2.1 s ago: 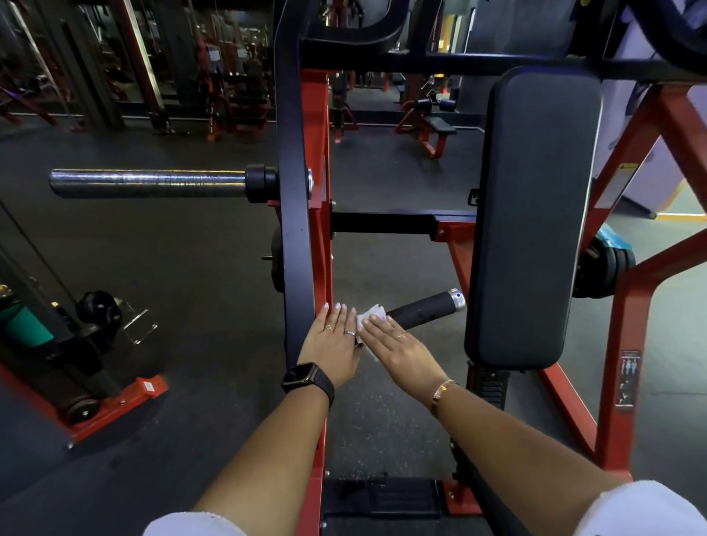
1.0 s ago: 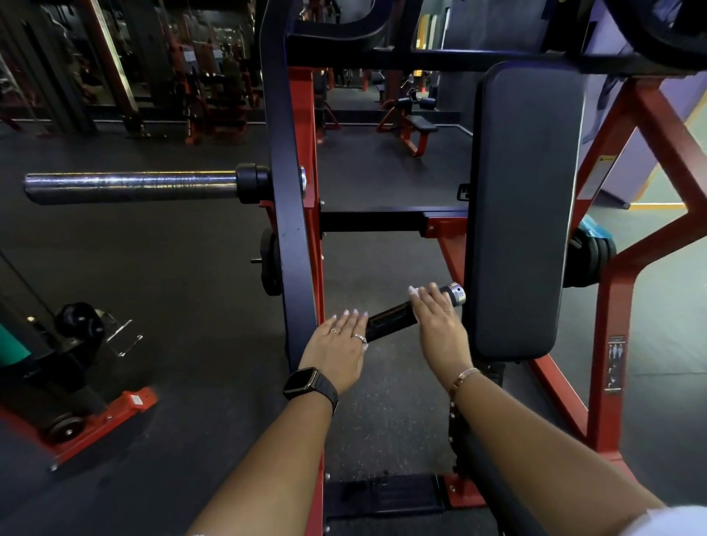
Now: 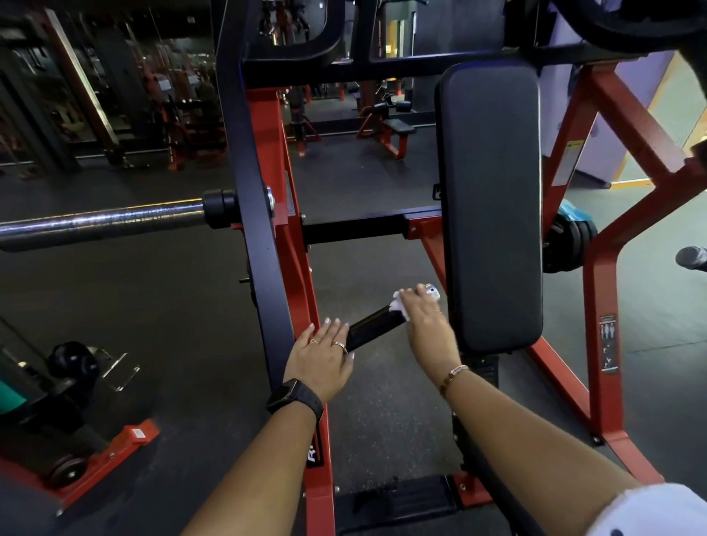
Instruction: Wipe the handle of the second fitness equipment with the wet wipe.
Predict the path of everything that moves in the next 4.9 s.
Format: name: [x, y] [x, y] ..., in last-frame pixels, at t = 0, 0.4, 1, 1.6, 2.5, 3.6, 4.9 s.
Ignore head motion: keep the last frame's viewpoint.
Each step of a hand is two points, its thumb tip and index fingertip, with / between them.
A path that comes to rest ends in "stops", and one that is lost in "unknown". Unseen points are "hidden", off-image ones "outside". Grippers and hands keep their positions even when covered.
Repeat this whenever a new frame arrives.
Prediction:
white wet wipe: [402, 303] [406, 303] [409, 291] [363, 312] [413, 287] [425, 286] [379, 305]
left hand: [351, 348]/[346, 317] [361, 342]/[357, 307] [361, 341]/[356, 307] [360, 342]/[356, 308] [375, 339]/[368, 302] [400, 338]/[406, 290] [362, 350]/[331, 303]
right hand: [414, 324]/[401, 297] [420, 316]/[407, 295] [415, 320]/[400, 296] [379, 343]/[361, 323] [433, 325]/[411, 292] [421, 289]/[418, 283] [405, 325]/[382, 307]

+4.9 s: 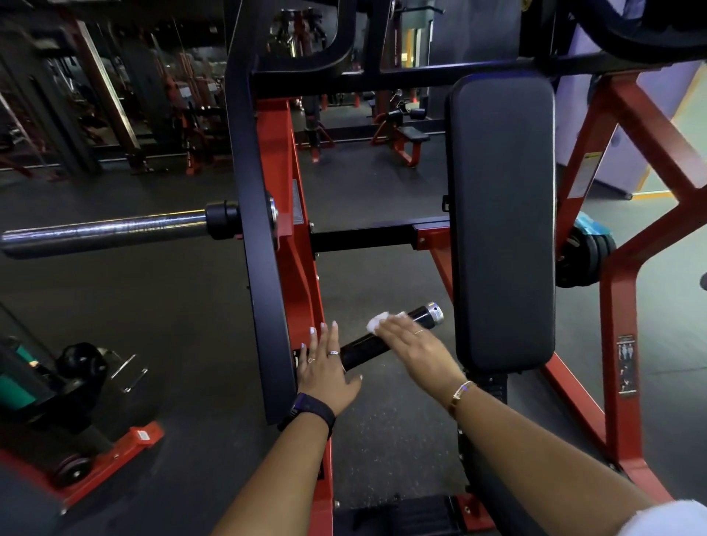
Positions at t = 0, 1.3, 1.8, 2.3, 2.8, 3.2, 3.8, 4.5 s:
white wet wipe: [379, 323] [392, 355] [404, 344] [402, 354] [406, 307] [353, 334] [359, 330] [390, 321]
left hand: [361, 368]/[330, 318] [342, 383]/[340, 321] [345, 382]/[342, 321] [352, 377]/[355, 323] [350, 373]/[350, 322] [349, 371]/[334, 321] [355, 358]/[336, 320] [355, 357]/[340, 322]
right hand: [405, 345]/[382, 325] [407, 353]/[401, 344] [414, 339]/[412, 333] [410, 337]/[419, 325] [421, 312]/[404, 306] [368, 367]/[351, 344] [383, 361]/[365, 338] [420, 349]/[400, 322]

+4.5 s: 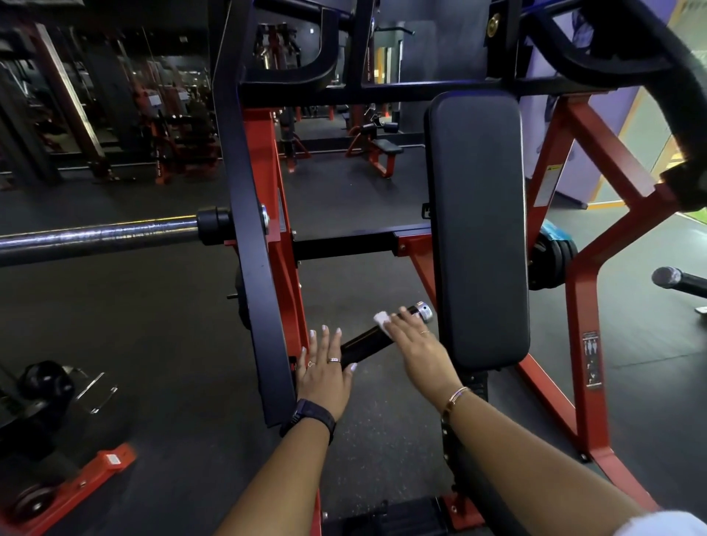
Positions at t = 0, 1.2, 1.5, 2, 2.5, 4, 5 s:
white wet wipe: [383, 320] [356, 329] [354, 335] [355, 349] [365, 332] [404, 302] [419, 296]
left hand: [351, 357]/[334, 324] [349, 358]/[334, 324] [349, 358]/[334, 324] [347, 359]/[331, 324] [356, 357]/[345, 321] [393, 335]/[387, 305] [393, 336]/[388, 306]
right hand: [413, 346]/[393, 321] [368, 354]/[358, 332] [384, 356]/[365, 337] [393, 361]/[371, 344] [395, 357]/[374, 338] [417, 313]/[406, 301] [421, 304]/[419, 294]

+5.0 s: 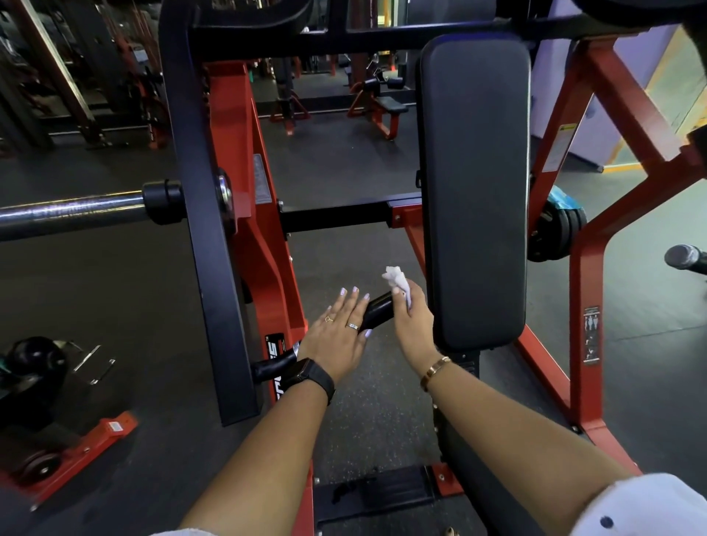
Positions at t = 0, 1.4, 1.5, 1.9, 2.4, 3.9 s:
white wet wipe: [397, 282] [336, 318] [300, 341] [370, 301] [325, 331] hidden
left hand: [366, 327]/[362, 292] [319, 359]/[283, 316] [310, 358]/[284, 317] [315, 361]/[280, 317] [313, 367]/[281, 318] [317, 375]/[278, 321]
right hand: [397, 291]/[397, 279] [347, 331]/[332, 304] [314, 362]/[301, 332] [405, 319]/[383, 291] [369, 346]/[344, 322] [350, 315]/[344, 310]

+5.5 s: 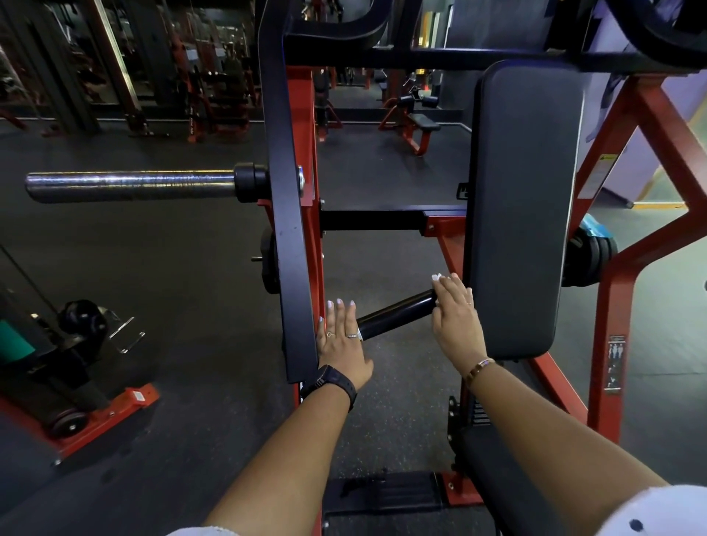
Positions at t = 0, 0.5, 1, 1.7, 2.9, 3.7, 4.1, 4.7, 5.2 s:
white wet wipe: [439, 280] [455, 290] [456, 283] [414, 325] [358, 328] [369, 334] [375, 337] [425, 336] [544, 364]
left hand: [367, 355]/[346, 298] [365, 354]/[345, 298] [365, 353]/[346, 297] [361, 355]/[347, 299] [353, 331]/[330, 291] [357, 337]/[340, 293] [349, 344]/[356, 296] [406, 325]/[413, 310] [531, 346]/[540, 342]
right hand: [440, 305]/[435, 282] [457, 296]/[452, 282] [461, 287]/[446, 283] [415, 322]/[400, 322] [387, 359]/[359, 331] [355, 319]/[355, 320] [398, 368]/[372, 347] [429, 336]/[428, 326] [550, 352]/[539, 347]

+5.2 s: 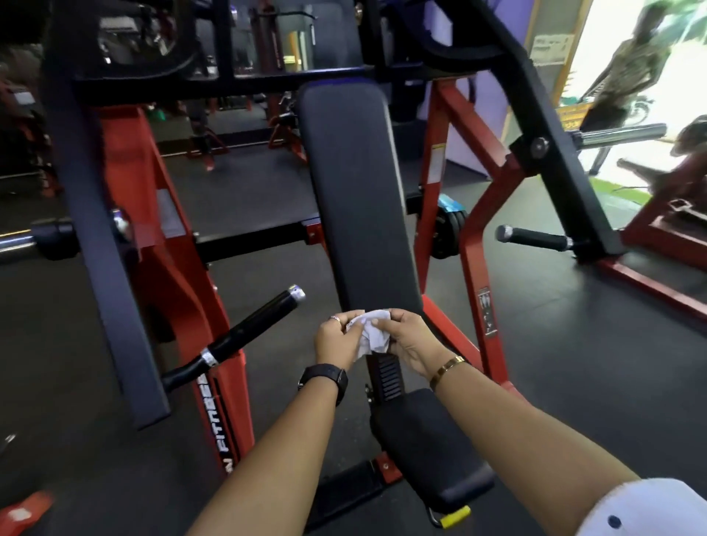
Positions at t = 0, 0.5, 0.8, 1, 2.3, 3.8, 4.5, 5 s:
white wet wipe: [371, 333] [539, 319] [572, 309] [568, 289] [514, 236] [532, 229] [521, 236] [522, 234]
left hand: [361, 321]/[363, 316] [539, 312]/[526, 301] [561, 301]/[554, 290] [558, 281]/[554, 272] [484, 220]/[493, 223] [517, 225]/[514, 221] [516, 240]/[511, 220] [515, 241]/[510, 225]
right hand: [371, 322]/[367, 320] [549, 313]/[546, 302] [585, 301]/[581, 292] [579, 281]/[569, 277] [529, 249]/[517, 232] [538, 246]/[527, 230] [532, 250]/[522, 233] [532, 250]/[523, 235]

